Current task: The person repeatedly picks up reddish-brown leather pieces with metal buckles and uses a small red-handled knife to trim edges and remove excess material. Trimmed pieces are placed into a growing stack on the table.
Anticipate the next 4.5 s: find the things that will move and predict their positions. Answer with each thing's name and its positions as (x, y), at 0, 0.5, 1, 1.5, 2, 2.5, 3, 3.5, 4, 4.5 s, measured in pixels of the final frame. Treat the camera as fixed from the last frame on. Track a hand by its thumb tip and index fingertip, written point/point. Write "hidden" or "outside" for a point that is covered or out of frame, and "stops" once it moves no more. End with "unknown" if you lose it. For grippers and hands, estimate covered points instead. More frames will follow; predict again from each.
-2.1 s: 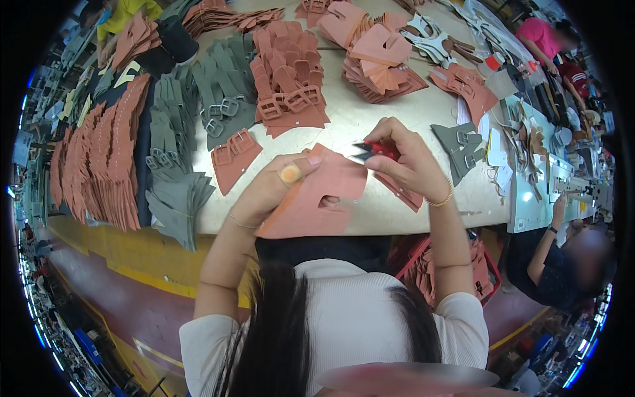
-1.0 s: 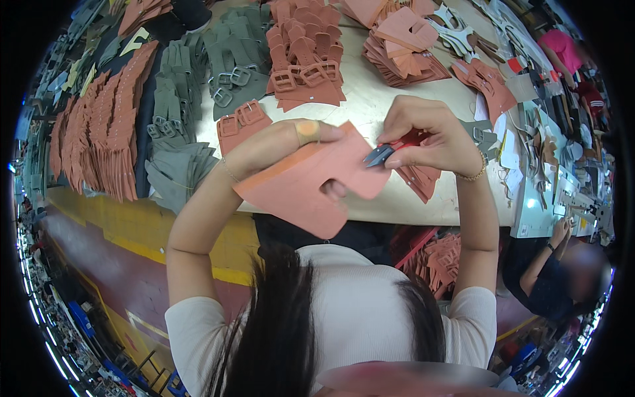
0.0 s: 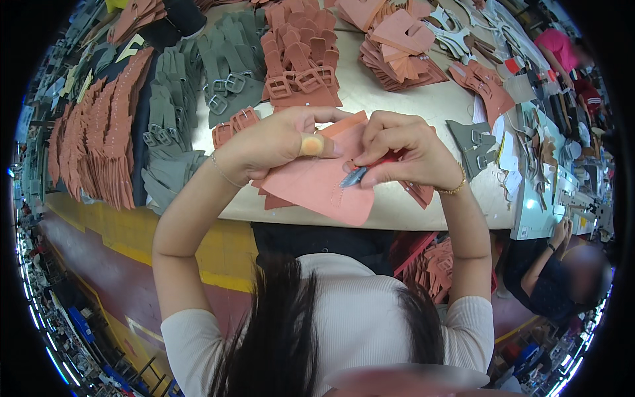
red-handled thread snips: (371, 168) (367, 165) (392, 150) (385, 157) (371, 158) (363, 169) (366, 168) (392, 172) (353, 156) (377, 142)
reddish-brown buckled leather piece: (325, 174) (320, 180) (240, 129) (238, 137) stops
reddish-brown buckled leather piece: hidden hidden (320, 163) (328, 160) (339, 163) (343, 174) (348, 179) (362, 171) (390, 174) (390, 186)
left hand: (342, 150)/(355, 125) (339, 156)/(349, 135) (246, 138)/(245, 119) (321, 163)/(309, 132) (321, 160)/(326, 135) (334, 165)/(327, 143) (339, 170)/(331, 147) (348, 176)/(341, 136) (329, 168)/(319, 133) (292, 122)/(323, 117)
right hand: (368, 191)/(360, 164) (361, 184)/(357, 162) (387, 162)/(388, 148) (379, 164)/(379, 152) (360, 166)/(363, 150) (354, 171)/(363, 155) (355, 171)/(366, 154) (359, 175)/(375, 165) (338, 158)/(343, 154) (359, 150)/(355, 151)

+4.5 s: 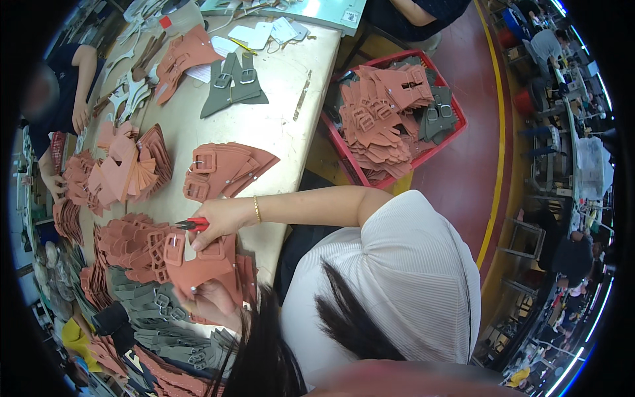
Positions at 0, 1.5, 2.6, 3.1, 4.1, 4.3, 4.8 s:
red-handled thread snips: (195, 224) (210, 239) (204, 207) (211, 236) (212, 248) stops
reddish-brown buckled leather piece: (203, 260) (177, 300) (194, 275) (214, 306) (223, 314) stops
left hand: (176, 293)/(175, 267) (204, 263)/(193, 250) (196, 286)/(218, 262) (206, 270)/(220, 256) (211, 267)/(229, 257) stops
right hand: (195, 251)/(206, 239) (211, 248)/(198, 236) (203, 233)/(199, 228) (221, 250)/(207, 238) (227, 260)/(216, 256) stops

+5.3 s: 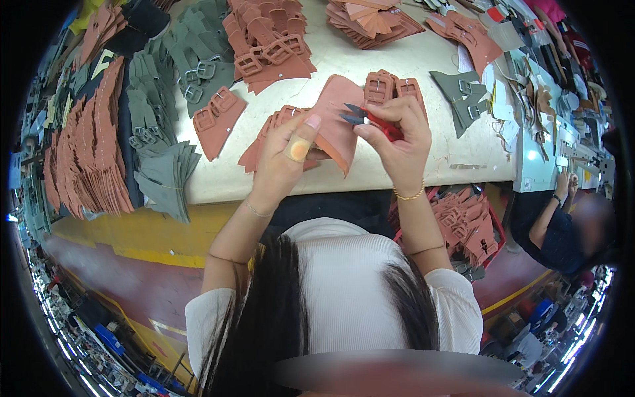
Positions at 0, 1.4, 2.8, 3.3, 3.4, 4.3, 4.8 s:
red-handled thread snips: (371, 120) (373, 119) (374, 127) (375, 125) (375, 125) (394, 115) (339, 140)
reddish-brown buckled leather piece: (332, 124) (346, 130) (317, 116) (317, 116) (317, 117) (215, 122) (215, 122)
reddish-brown buckled leather piece: (286, 125) (286, 125) (286, 125) (286, 125) (286, 125) (286, 125) (304, 147)
left hand: (314, 118)/(330, 115) (326, 122)/(340, 130) (328, 133)/(309, 87) (331, 133)/(311, 83) (331, 133)/(313, 81) (285, 126)/(269, 107) (309, 136)/(297, 111)
right hand: (351, 129)/(369, 110) (357, 121)/(373, 111) (360, 135)/(372, 109) (364, 131)/(374, 112) (362, 132)/(372, 111) (384, 119)/(391, 102) (332, 147)/(334, 126)

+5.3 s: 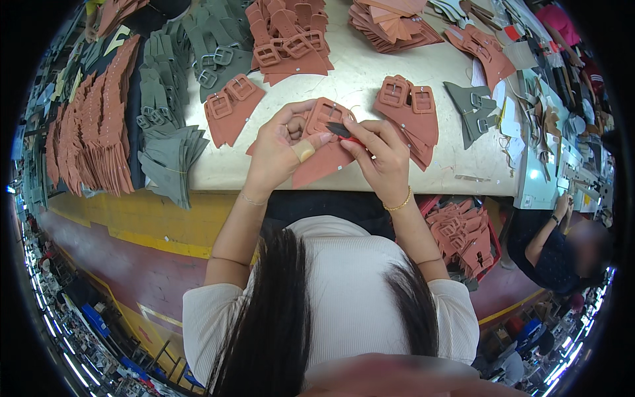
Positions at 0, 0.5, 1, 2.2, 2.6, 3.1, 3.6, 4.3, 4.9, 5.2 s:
red-handled thread snips: (349, 137) (349, 134) (355, 135) (376, 126) (367, 128) (368, 133) (362, 155) (407, 165) (385, 161) (388, 186)
reddish-brown buckled leather piece: (322, 147) (322, 145) (329, 121) (297, 112) (304, 114) (301, 121) (292, 144) (296, 166) (334, 193) (308, 238)
left hand: (327, 137)/(318, 105) (328, 137)/(323, 106) (318, 117)/(312, 86) (327, 116)/(329, 102) (332, 125)/(333, 110) (335, 133)/(335, 115) (322, 154)/(323, 136) (298, 151)/(325, 148) (334, 186)/(334, 160) (326, 195)/(333, 199)
right hand: (344, 145)/(348, 121) (344, 142)/(344, 121) (326, 138)/(345, 127) (361, 128)/(374, 110) (354, 130)/(368, 115) (355, 137)/(369, 122) (353, 157)/(360, 144) (382, 159)/(392, 130) (366, 164)/(363, 159) (378, 197)/(381, 174)

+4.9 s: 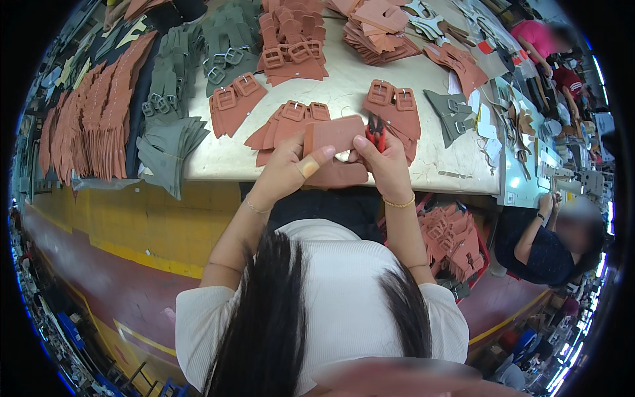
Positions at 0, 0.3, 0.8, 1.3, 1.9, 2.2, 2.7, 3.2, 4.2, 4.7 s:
red-handled thread snips: (376, 135) (381, 151) (364, 162) (368, 151) (367, 145) (390, 97) (369, 115) (372, 114) (382, 113) (373, 116)
reddish-brown buckled leather piece: (334, 151) (313, 189) (302, 185) (308, 159) (306, 142) (326, 94) (330, 64) (330, 60) (237, 91) (244, 88)
reddish-brown buckled leather piece: (296, 119) (296, 119) (296, 119) (296, 119) (296, 119) (296, 119) (296, 119) (296, 119) (296, 119) (308, 115)
left hand: (333, 149)/(332, 134) (326, 157)/(331, 169) (320, 161)/(324, 168) (326, 153)/(334, 151) (328, 135)/(335, 149) (325, 110)/(331, 99) (321, 106)/(316, 84) (324, 105)/(318, 83) (256, 107)/(245, 97) (300, 126)/(291, 103)
right hand: (360, 136)/(357, 136) (372, 160)/(374, 143) (366, 177)/(358, 160) (368, 165)/(360, 150) (369, 156)/(361, 141) (381, 105)/(385, 85) (355, 123)/(365, 101) (357, 122)/(366, 102) (375, 116)/(379, 105) (367, 119)/(371, 109)

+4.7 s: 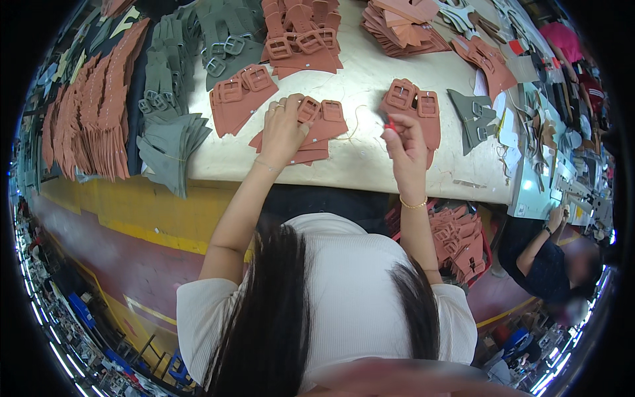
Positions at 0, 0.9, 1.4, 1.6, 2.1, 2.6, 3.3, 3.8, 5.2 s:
red-handled thread snips: (391, 126) (397, 112) (380, 115) (371, 127) (369, 125) (370, 128) (380, 144) (418, 126) (389, 145)
reddish-brown buckled leather piece: (317, 120) (328, 122) (314, 104) (313, 106) (312, 108) (312, 111) (312, 110) (368, 135) (323, 176)
left hand: (310, 124)/(300, 99) (228, 103)/(318, 90) (330, 124)/(327, 104) (330, 121)/(328, 99) (332, 126)/(336, 111) (334, 129)/(338, 119) (316, 125)/(327, 125) (316, 118)/(325, 124) (351, 128)/(356, 141)
right hand: (384, 130)/(389, 116) (376, 113)/(377, 122) (374, 114)/(375, 105) (356, 130)/(373, 116) (355, 129)/(372, 113) (358, 129)/(372, 118) (351, 135)/(354, 128) (381, 128)/(381, 115) (381, 165)/(378, 145)

